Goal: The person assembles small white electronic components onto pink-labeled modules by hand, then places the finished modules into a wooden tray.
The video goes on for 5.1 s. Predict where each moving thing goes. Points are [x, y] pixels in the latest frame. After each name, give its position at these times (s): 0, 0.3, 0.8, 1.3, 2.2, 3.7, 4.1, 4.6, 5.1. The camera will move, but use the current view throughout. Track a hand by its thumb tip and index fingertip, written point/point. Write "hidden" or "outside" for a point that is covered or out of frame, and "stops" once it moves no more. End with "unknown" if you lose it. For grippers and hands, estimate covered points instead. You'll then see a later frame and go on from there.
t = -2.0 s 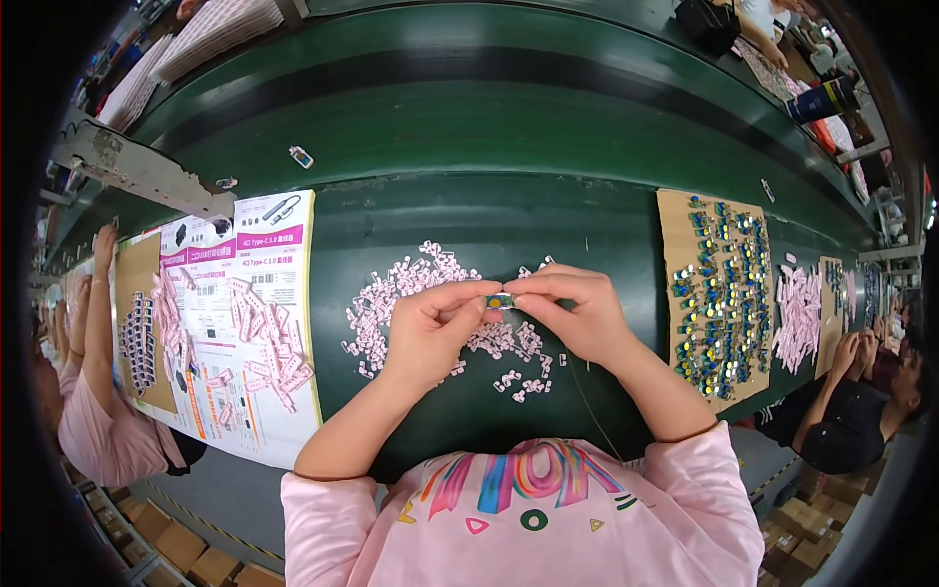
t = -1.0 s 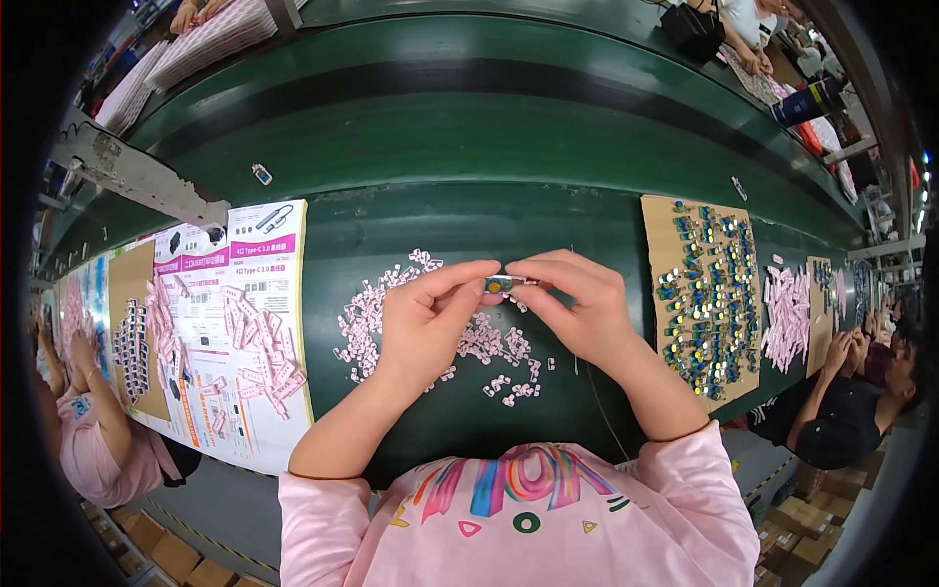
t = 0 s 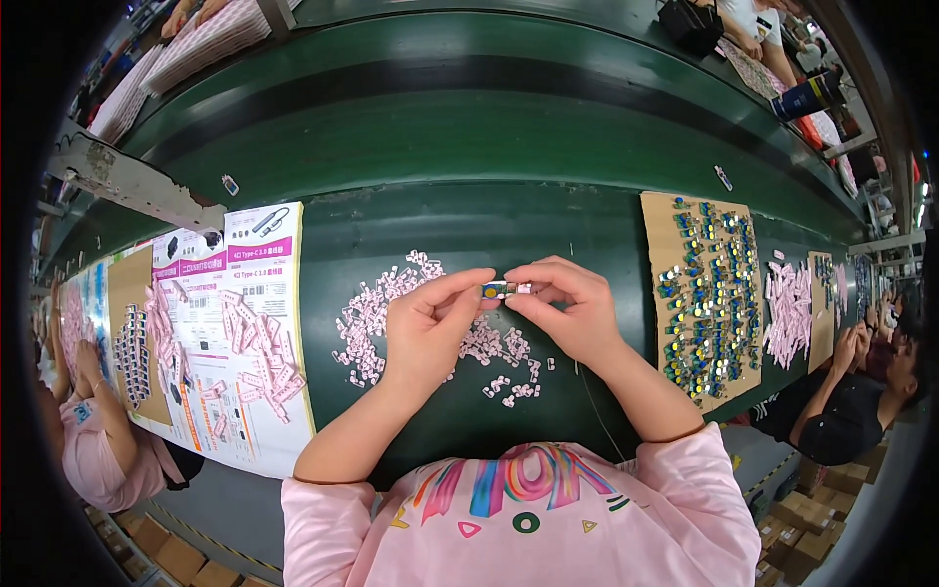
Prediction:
pink plastic casing: [500, 289] [498, 285] [496, 281] [482, 269] [440, 245] [457, 276] [472, 291] [471, 298] [476, 303]
small green circuit board: [494, 292] [493, 288] [489, 287] [482, 275] [504, 239] [516, 236] [481, 298] stops
left hand: [476, 297]/[488, 277] [476, 293]/[487, 271] [482, 302]/[486, 269] [464, 283]/[474, 259] [425, 271]/[429, 240] [440, 302]/[443, 269] [464, 315]/[470, 280] [471, 320]/[481, 285] [462, 312]/[479, 288]

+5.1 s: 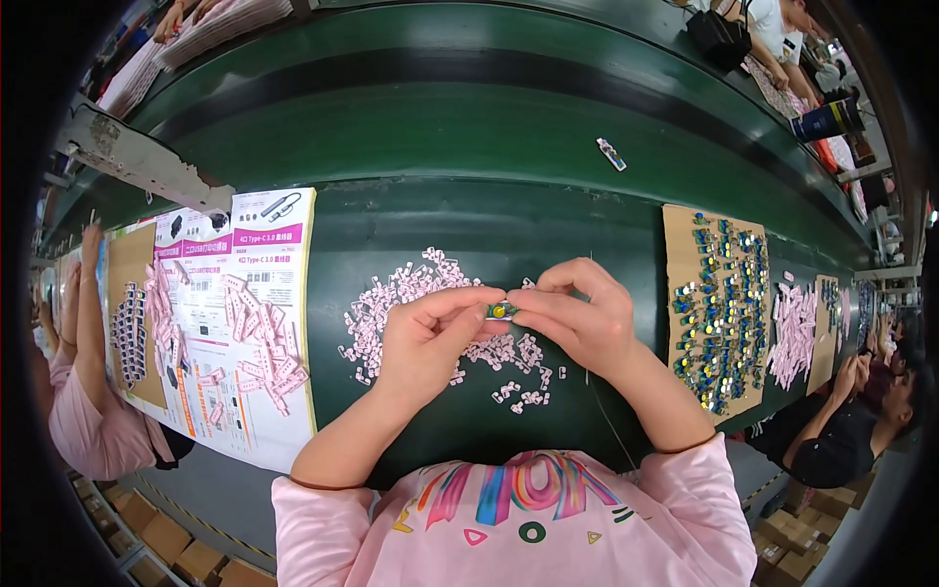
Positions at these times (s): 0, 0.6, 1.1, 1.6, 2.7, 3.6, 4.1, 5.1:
pink plastic casing: [499, 311] [500, 307] [508, 309] [501, 303] [522, 357] [240, 208] stops
small green circuit board: [502, 311] [500, 309] [506, 312] [502, 304] [522, 359] [240, 208] stops
left hand: [479, 316]/[499, 293] [477, 314]/[496, 287] [482, 322]/[498, 293] [491, 322]/[503, 299] [490, 336]/[499, 309] [343, 271]/[337, 236] [452, 469]/[444, 440] [452, 484]/[461, 465]
right hand: [523, 307]/[517, 290] [518, 312]/[514, 285] [520, 306]/[514, 283] [518, 301]/[513, 267] [540, 337]/[541, 328] [543, 479]/[544, 470] [530, 359]/[506, 338] [546, 365]/[517, 346]

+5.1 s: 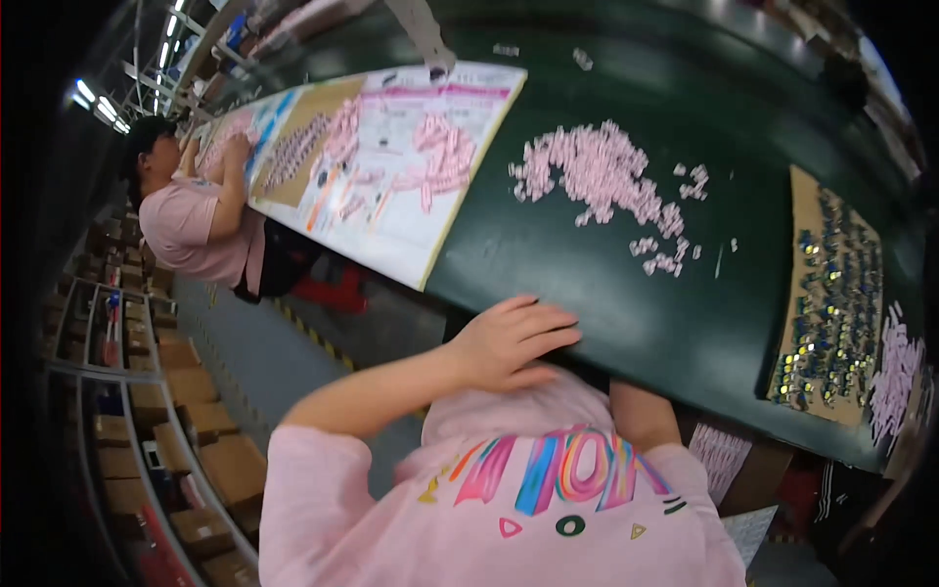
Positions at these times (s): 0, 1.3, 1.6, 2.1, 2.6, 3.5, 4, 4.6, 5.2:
pink plastic casing: hidden hidden hidden hidden hidden [578, 107] [620, 70] [669, 55] [689, 78]
left hand: [546, 358]/[569, 328] [455, 63]/[481, 40] [270, 135]/[274, 108] [507, 11]/outside [611, 295]/[638, 289] [561, 239]/[572, 227] [603, 240]/[616, 218] [628, 223]/[642, 202] [629, 216]/[643, 195]

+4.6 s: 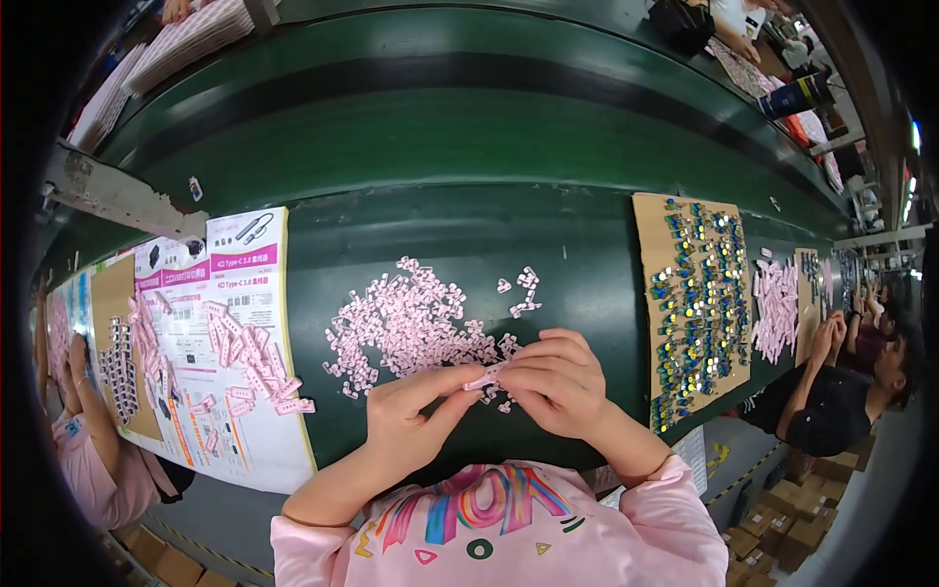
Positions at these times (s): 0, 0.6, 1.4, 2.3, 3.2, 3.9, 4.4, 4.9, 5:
pink plastic casing: [484, 380] [515, 361] [418, 353] [362, 185] [165, 213] stops
small green circuit board: hidden [666, 285] [424, 353] [362, 185] [164, 214] stops
pink plastic casing: hidden hidden hidden hidden hidden hidden hidden [323, 309] [377, 321]
left hand: [465, 397]/[472, 372] [462, 378]/[468, 350] [461, 370]/[469, 342] [361, 192]/[363, 177] [304, 386]/[297, 377] [266, 316]/[268, 295] [265, 314]/[264, 297] [315, 307]/[317, 291] [358, 320]/[361, 303]
right hand: [509, 382]/[501, 374] [670, 284]/[668, 271] [498, 361]/[490, 344] [521, 286]/[514, 262] [530, 269]/[518, 258] [514, 300]/[504, 290] [489, 298]/[480, 291] [470, 321]/[460, 312] [457, 329]/[445, 318]

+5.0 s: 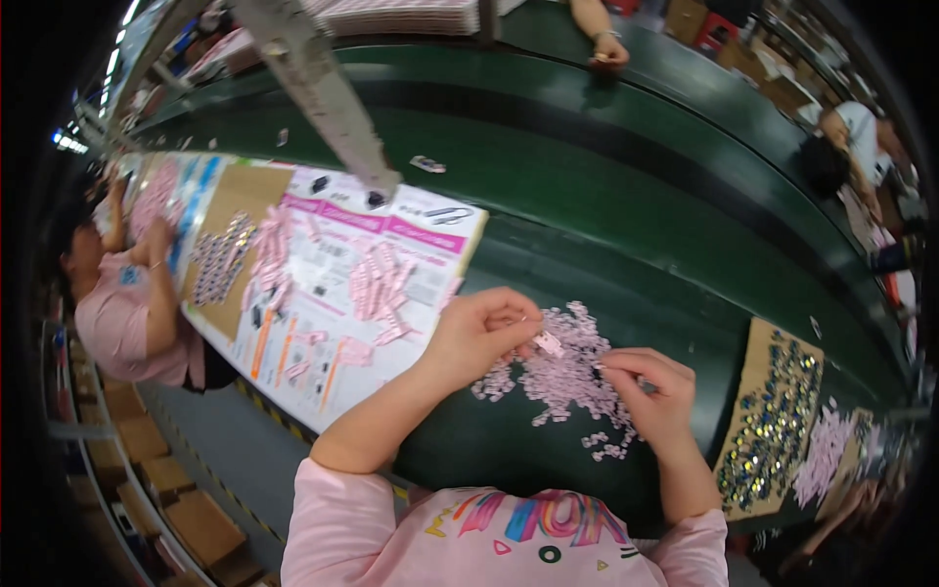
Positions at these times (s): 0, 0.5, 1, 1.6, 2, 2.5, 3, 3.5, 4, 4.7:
pink plastic casing: [546, 342] [588, 355] [589, 355] [570, 336] [562, 334] [550, 333] [561, 339] stops
small green circuit board: hidden hidden hidden hidden hidden hidden [776, 332] [774, 342] [700, 318] [641, 307]
left hand: [530, 334]/[538, 321] [568, 372]/[579, 350] [570, 366]/[583, 344] [553, 349]/[562, 325] [544, 348]/[552, 323] [532, 348]/[539, 321] [543, 352]/[551, 326] [535, 357]/[542, 334] [538, 357]/[546, 332] [544, 361]/[552, 334]
right hand: [607, 374]/[605, 362] [610, 368]/[609, 357] [614, 368]/[612, 358] [676, 353]/[674, 344] [676, 293]/[674, 285] [802, 286]/[806, 277] [776, 337]/[779, 328] [774, 344]/[776, 342] [700, 333]/[700, 310] [651, 312]/[639, 299]

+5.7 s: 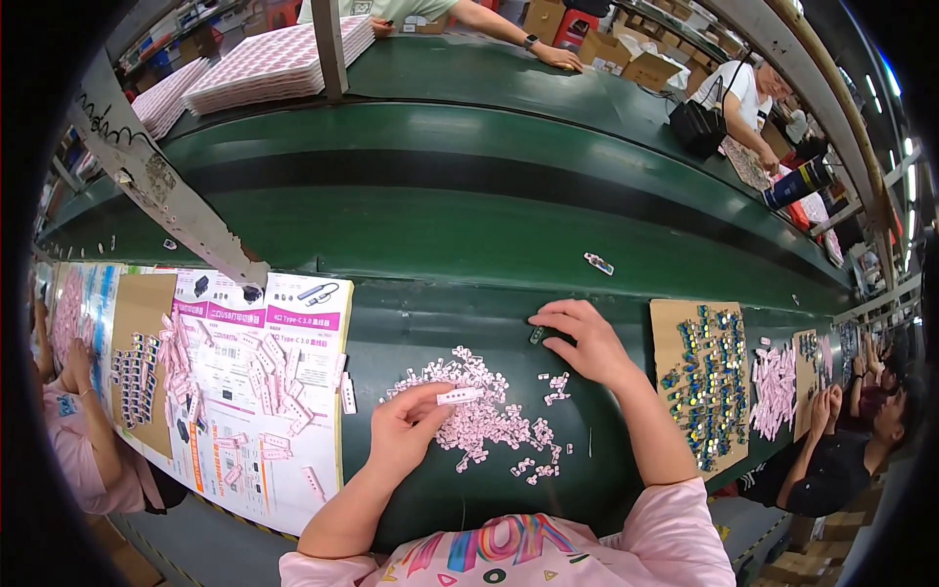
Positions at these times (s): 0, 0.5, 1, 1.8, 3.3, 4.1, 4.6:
pink plastic casing: [459, 396] [454, 398] [444, 399] [428, 400] [385, 274] [303, 257] [303, 257]
small green circuit board: [537, 335] [523, 312] [498, 339] [438, 401] [387, 273] [304, 256] [304, 256]
pink plastic casing: [340, 370] [340, 370] [340, 370] [340, 370] hidden [340, 329] [351, 318]
right hand: [552, 327]/[544, 316] [545, 319]/[528, 307] [550, 317]/[526, 309] [491, 404]/[478, 394] [485, 351]/[477, 324] [428, 368]/[412, 366] [405, 377]/[395, 371]

